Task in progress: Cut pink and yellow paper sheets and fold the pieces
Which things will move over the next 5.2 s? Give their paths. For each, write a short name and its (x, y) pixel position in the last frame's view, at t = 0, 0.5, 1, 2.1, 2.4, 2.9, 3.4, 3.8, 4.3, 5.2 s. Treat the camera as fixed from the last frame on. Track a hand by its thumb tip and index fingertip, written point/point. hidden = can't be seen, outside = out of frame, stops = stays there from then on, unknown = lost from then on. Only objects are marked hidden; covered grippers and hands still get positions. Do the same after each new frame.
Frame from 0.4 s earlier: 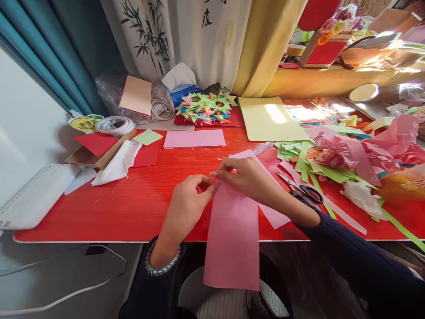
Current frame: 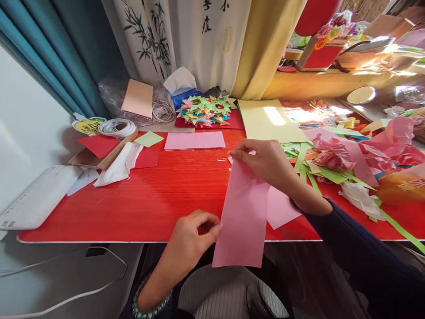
large creased pink paper sheet: (244, 214) (240, 227) (229, 228) (232, 213) (238, 212) (229, 222) (221, 226) (221, 221) (223, 213) (226, 195)
left hand: (223, 223)/(222, 231) (208, 197)/(211, 199) (214, 175)/(216, 177) (212, 211)/(214, 219) (206, 235)/(207, 248) (195, 205)/(197, 206) (211, 169)/(212, 169) (213, 172)/(213, 172) (207, 199)/(206, 200) (202, 210)/(196, 192)
right hand: (229, 152)/(233, 160) (217, 166)/(225, 173) (216, 168)/(215, 173) (237, 147)/(236, 152) (238, 147)/(237, 152) (219, 160)/(221, 165) (212, 163)/(213, 168) (215, 156)/(215, 162) (226, 146)/(228, 153) (234, 140)/(237, 147)

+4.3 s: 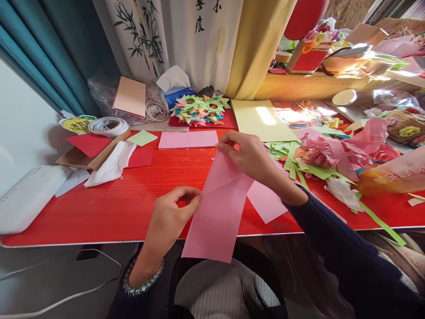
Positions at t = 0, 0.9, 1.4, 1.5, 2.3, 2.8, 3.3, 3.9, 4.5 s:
large creased pink paper sheet: (218, 209) (220, 192) (214, 178) (215, 171) (210, 210) (214, 224) (212, 221) (214, 222) (217, 224)
left hand: (202, 196)/(201, 197) (197, 207)/(191, 190) (196, 186)/(191, 174) (204, 187)/(183, 166) (177, 187)/(173, 182) (204, 197)/(200, 174) (207, 201)/(200, 177) (210, 200)/(201, 177) (212, 199)/(202, 177)
right hand: (219, 144)/(222, 151) (228, 139)/(231, 146) (230, 169)/(226, 175) (224, 170)/(226, 180) (237, 171)/(262, 187) (208, 190)/(206, 167) (208, 187)/(203, 171) stops

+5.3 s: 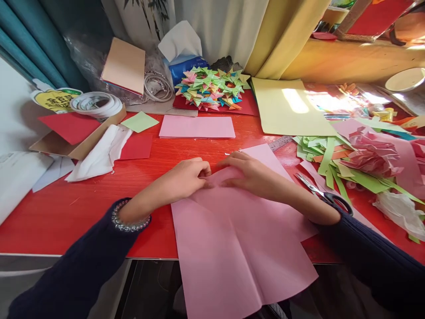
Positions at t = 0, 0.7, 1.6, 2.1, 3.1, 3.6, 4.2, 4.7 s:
large creased pink paper sheet: (235, 237) (231, 239) (236, 235) (230, 180) (215, 198) stops
left hand: (214, 183)/(206, 183) (227, 179)/(222, 182) (212, 176)/(211, 179) (174, 242)/(218, 209) (205, 220)/(208, 192) stops
right hand: (223, 180)/(217, 167) (227, 177)/(220, 185) (228, 167)/(225, 174) (324, 271)/(279, 239) (221, 220)/(219, 191) stops

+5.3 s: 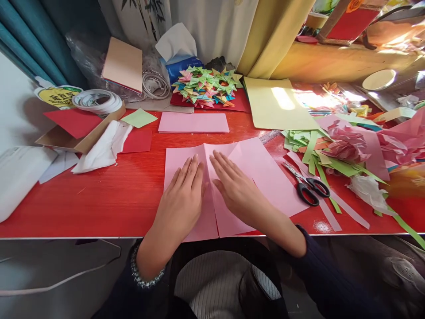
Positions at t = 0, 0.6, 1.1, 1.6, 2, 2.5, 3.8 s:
large creased pink paper sheet: (209, 191) (207, 193) (205, 194) (210, 198) (192, 212) (170, 219) (241, 163)
pink paper half sheet: hidden hidden hidden hidden (240, 215) (244, 214) (293, 215)
left hand: (205, 187)/(201, 165) (203, 191)/(203, 170) (200, 192)/(202, 172) (185, 176)/(191, 149) (201, 176)/(198, 156) (187, 178)/(186, 157) (234, 106)/(207, 127)
right hand: (215, 182)/(211, 160) (215, 188)/(208, 169) (216, 189)/(208, 170) (232, 158)/(218, 137) (210, 171)/(205, 155) (210, 169)/(204, 153) (287, 249)/(238, 230)

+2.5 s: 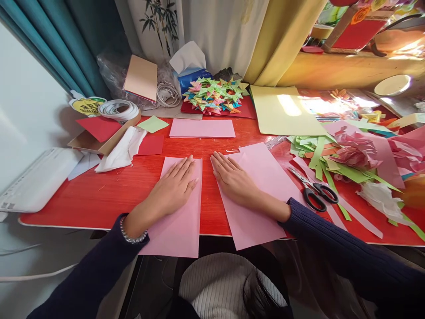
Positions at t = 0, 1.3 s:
large creased pink paper sheet: (178, 217) (243, 164)
pink paper half sheet: (248, 215) (294, 215)
left hand: (194, 179)/(193, 160) (237, 116)/(214, 133)
right hand: (216, 171)/(210, 157) (288, 247)/(241, 228)

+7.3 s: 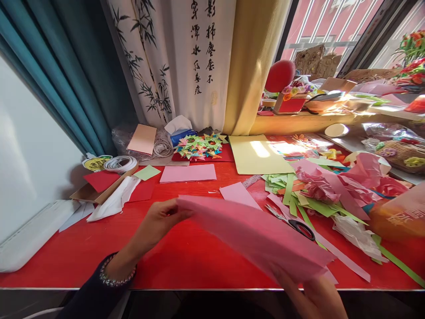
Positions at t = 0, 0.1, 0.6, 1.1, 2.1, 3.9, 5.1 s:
large creased pink paper sheet: (256, 234) (240, 226) (228, 228) (226, 239) (231, 243) hidden (272, 262)
narrow pink paper rectangle: (240, 195) (240, 195) (240, 195) (240, 195) (240, 195) (241, 160) (189, 173)
left hand: (194, 211)/(196, 210) (189, 212)/(190, 211) (182, 215)/(182, 218) (191, 203)/(189, 204) (191, 205)/(191, 203) (219, 133)/(221, 134) (233, 215)/(226, 215)

